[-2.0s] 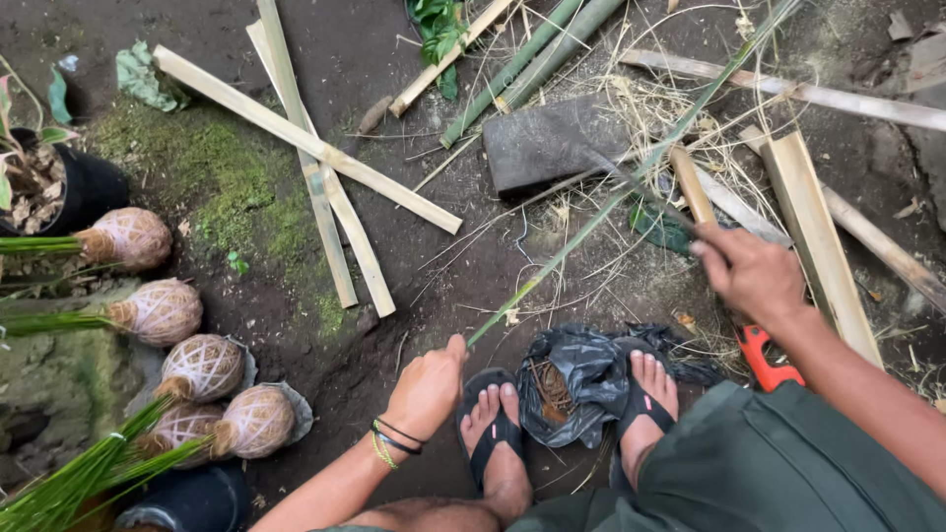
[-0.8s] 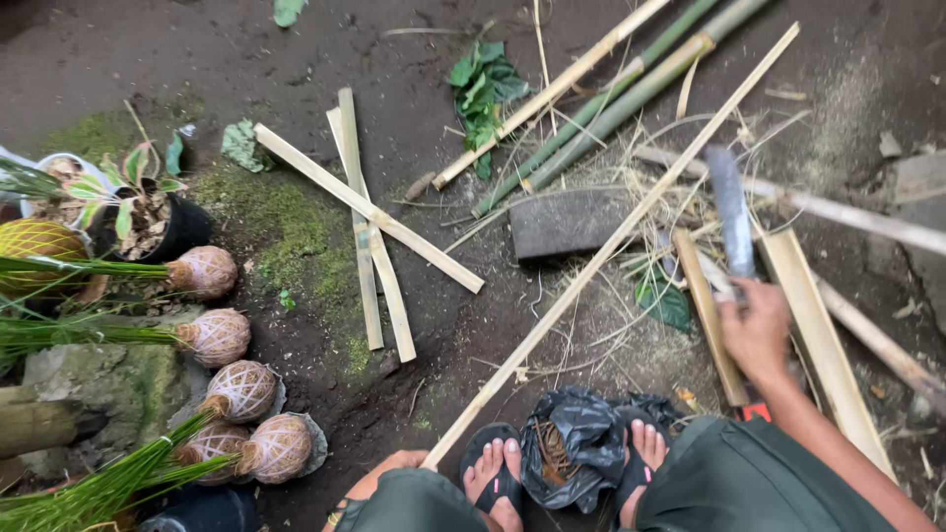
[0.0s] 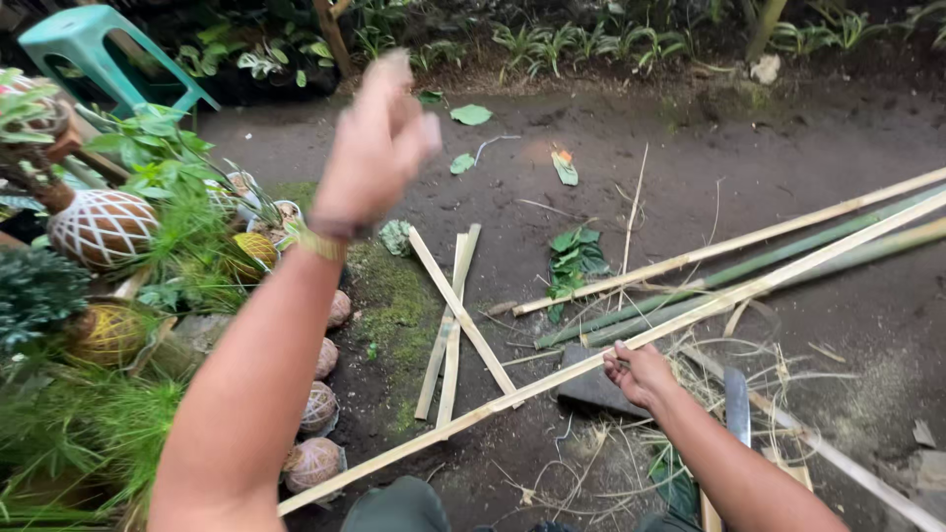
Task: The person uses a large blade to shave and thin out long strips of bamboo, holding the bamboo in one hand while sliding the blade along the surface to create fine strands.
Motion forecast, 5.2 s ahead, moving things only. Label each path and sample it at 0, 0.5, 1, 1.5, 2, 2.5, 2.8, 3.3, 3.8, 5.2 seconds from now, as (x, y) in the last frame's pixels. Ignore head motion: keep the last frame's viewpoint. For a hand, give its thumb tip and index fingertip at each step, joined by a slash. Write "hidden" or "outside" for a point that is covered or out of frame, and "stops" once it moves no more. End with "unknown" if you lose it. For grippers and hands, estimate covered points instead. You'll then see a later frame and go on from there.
long green-backed bamboo strip: (636, 343) (697, 253) (715, 247) (734, 208) (735, 194) (743, 207) (739, 214) (747, 231) (754, 241) (639, 299)
curly bamboo shaving: hidden hidden (756, 230) (791, 193) (811, 218) (724, 101) (626, 141) (642, 133) (531, 260) (529, 259)
left hand: (424, 127)/(402, 75) outside (582, 34)/(578, 21) (708, 255)/(705, 186) (716, 206)/(705, 211) (654, 171)/(655, 187) (636, 181)/(636, 195) outside/(558, 14) (568, 323)/(568, 301) (585, 328)/(574, 333)
right hand: (618, 345)/(622, 343) (598, 336)/(598, 330) (600, 325)/(599, 323) (588, 318)/(588, 313) (588, 308)/(582, 311) (620, 296)/(614, 305) (617, 293)/(611, 304) (636, 301)/(629, 310) (666, 293)/(664, 294) (608, 318)/(608, 321)

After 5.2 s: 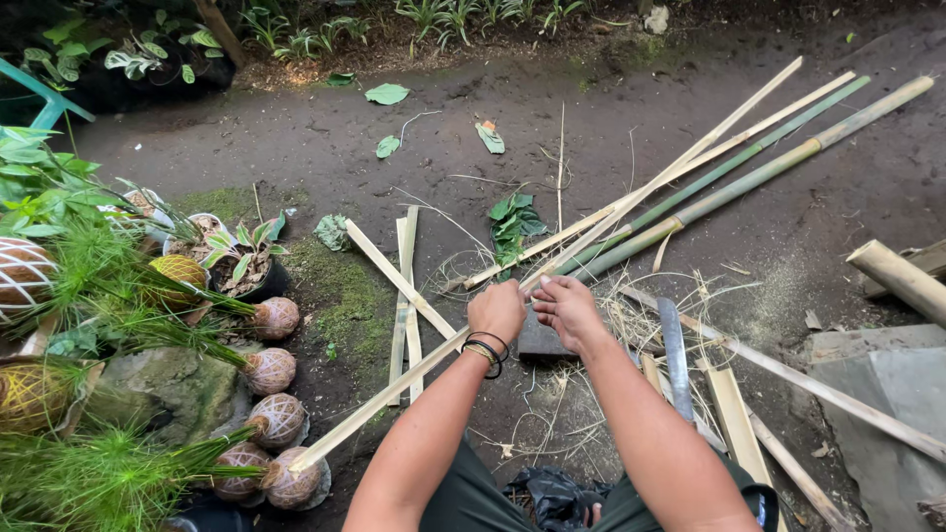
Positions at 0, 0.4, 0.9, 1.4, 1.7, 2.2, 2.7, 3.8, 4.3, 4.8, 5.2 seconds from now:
long green-backed bamboo strip: (569, 254) (564, 261) (611, 206) (618, 217) (648, 240) (623, 222) (606, 267) (610, 207) (520, 206) (545, 202) (556, 202)
machete with wooden handle: (678, 372) (678, 372) (678, 372) (672, 363) (679, 369) (678, 381) (692, 401) (680, 385) (636, 377) (582, 367) (526, 357)
left hand: (523, 291)/(515, 297) (542, 309)/(524, 281) (477, 373)/(461, 359) (528, 347)/(541, 357) (540, 381)/(556, 375) (518, 354)/(527, 363) (525, 354)/(538, 366) (498, 388)/(511, 395) (438, 441)/(454, 450) (520, 385)/(531, 389) (538, 382)/(538, 379)
right hand: (544, 278)/(544, 280) (542, 265)/(547, 259) (583, 224)/(583, 220) (638, 420)/(659, 400) (645, 424)/(669, 409) (658, 447)/(678, 424) (716, 519)/(726, 516) (674, 434)/(699, 421) unknown

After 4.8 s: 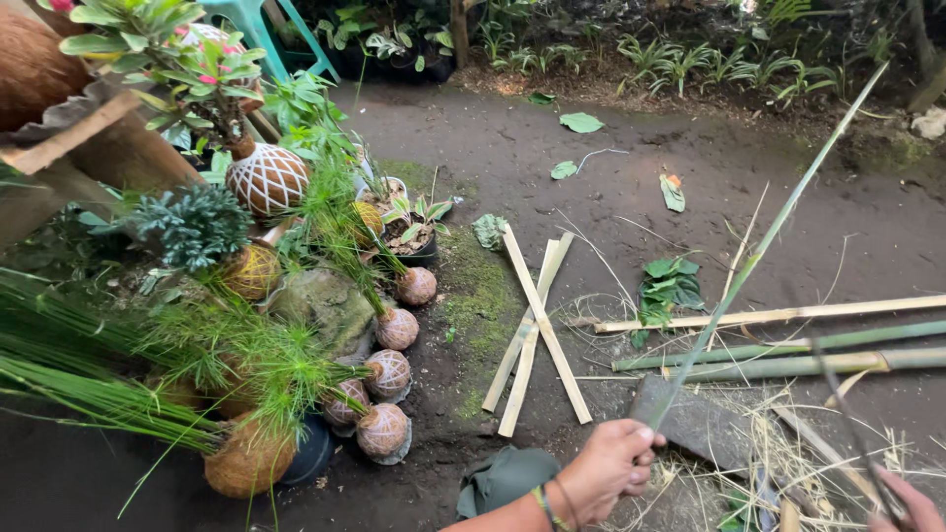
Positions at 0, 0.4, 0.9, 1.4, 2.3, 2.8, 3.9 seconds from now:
long green-backed bamboo strip: (754, 259) (764, 263) (758, 277) (764, 278) (767, 276) (754, 304) (763, 306)
machete with wooden handle: (716, 446) (662, 408) (643, 422) (699, 380) (682, 397) (745, 359) (769, 491)
left hand: (648, 432)/(657, 442) (665, 438)/(666, 436) (664, 442)/(666, 448) (658, 442)/(663, 449) (628, 459)/(635, 470) (610, 472)/(617, 480) (638, 476)/(647, 485)

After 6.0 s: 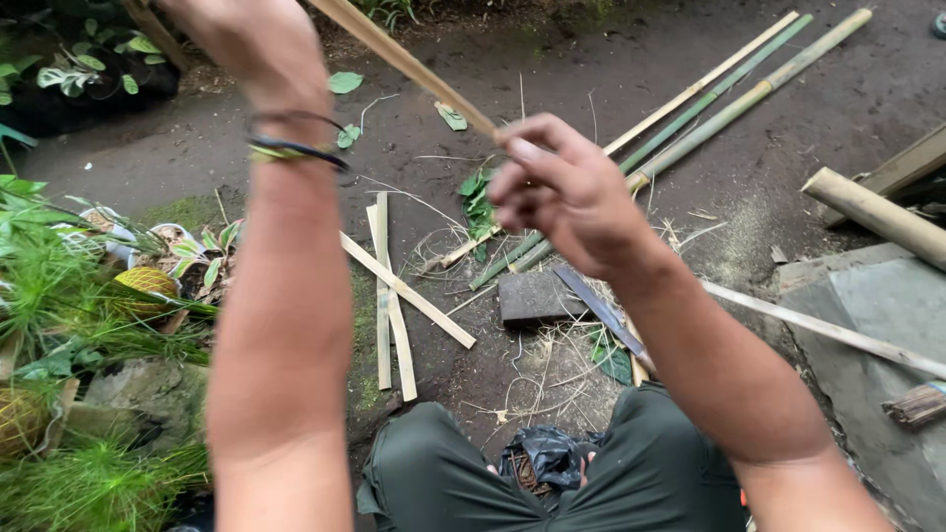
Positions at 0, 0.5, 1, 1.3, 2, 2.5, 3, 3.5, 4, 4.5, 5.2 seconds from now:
long green-backed bamboo strip: (399, 59) (397, 163) (395, 259) (530, 216) (458, 264) (426, 298) (419, 323) (452, 281) (464, 280) (454, 293) (449, 291)
machete with wooden handle: (610, 321) (610, 321) (610, 321) (611, 323) (574, 233) (509, 247) (428, 282) (441, 271) (493, 190) (486, 225) (654, 107)
right hand: (524, 146)/(507, 148) (648, 301)/(647, 306) (634, 370)/(644, 351) (638, 374)/(641, 350) (626, 296)/(634, 293) (576, 299)/(577, 276) (495, 313)/(504, 293) (514, 310)/(508, 281) (545, 239)/(536, 221) (555, 230)/(539, 213) (684, 153)/(686, 143)

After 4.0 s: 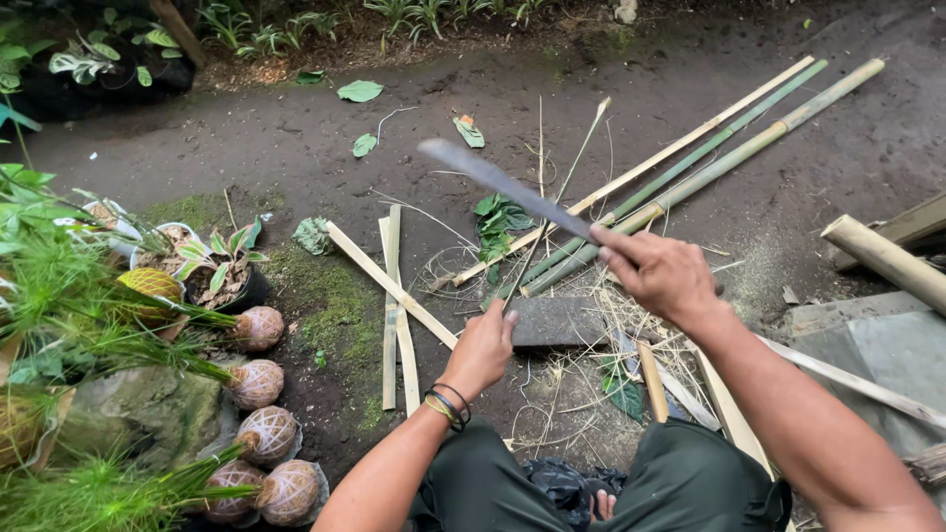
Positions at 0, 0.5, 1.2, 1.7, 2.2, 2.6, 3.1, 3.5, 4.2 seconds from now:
long green-backed bamboo strip: (506, 301) (494, 314) (489, 312) (473, 318) (491, 336) (492, 348) (485, 351) (472, 353) (462, 371)
machete with wooden handle: (554, 214) (544, 249) (712, 137) (636, 211) (513, 323) (520, 324) (541, 276) (735, 187) (585, 284)
left hand: (513, 316)/(501, 319) (499, 331)/(487, 334) (485, 350)/(484, 356) (474, 343)/(475, 343) (495, 354)/(489, 373) (490, 374)/(481, 392) (472, 398)/(462, 417) (454, 384)/(455, 411) (453, 382)/(451, 412)
right hand: (597, 265)/(586, 246) (606, 257)/(589, 238) (735, 183)/(734, 173) (657, 276)/(652, 253) (572, 347)/(554, 316) (588, 327)/(572, 302) (621, 285)/(637, 286) (750, 248)/(751, 226) (620, 321)/(612, 299)

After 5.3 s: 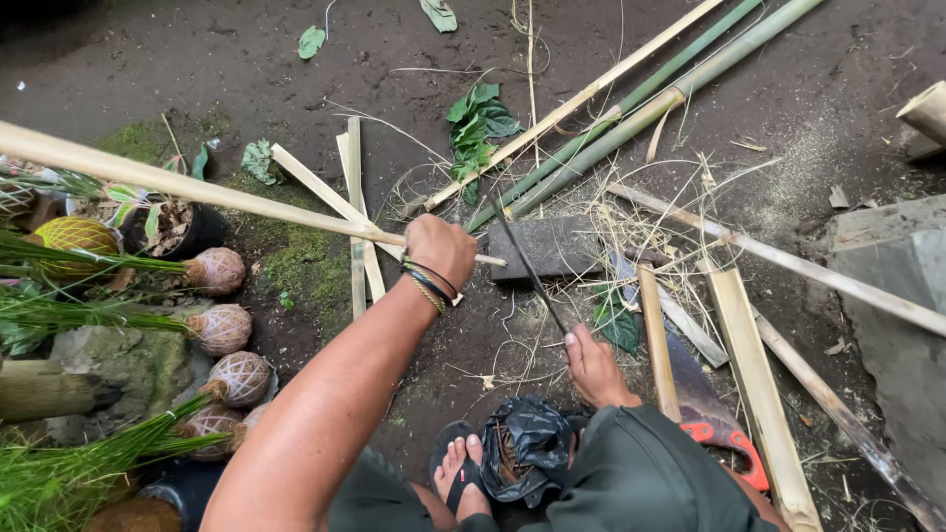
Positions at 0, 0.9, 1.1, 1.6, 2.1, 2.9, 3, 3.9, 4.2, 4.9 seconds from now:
long green-backed bamboo strip: (207, 192) (203, 255) (206, 255) (209, 274) (201, 309) (475, 258) (478, 245) (443, 265) (457, 264) (475, 241)
machete with wooden handle: (542, 293) (559, 293) (549, 314) (551, 321) (552, 316) (574, 328) (574, 328) (574, 328) (584, 308) (528, 261)
left hand: (457, 254)/(449, 257) (461, 263)/(457, 269) (455, 268)/(455, 272) (451, 270)/(449, 274) (435, 281)/(431, 287) (439, 289)/(464, 258) (441, 279)/(466, 257) (423, 303)/(429, 320) (451, 289)/(451, 303) (465, 266)/(467, 287)
right hand: (570, 336)/(572, 344) (585, 342)/(585, 350) (581, 351)/(584, 354) (582, 348)/(586, 357) (582, 354)/(589, 353) (519, 240)/(498, 236) (510, 221)/(491, 218) (508, 217)/(504, 221) (593, 383)/(598, 347) (562, 327)/(572, 291)

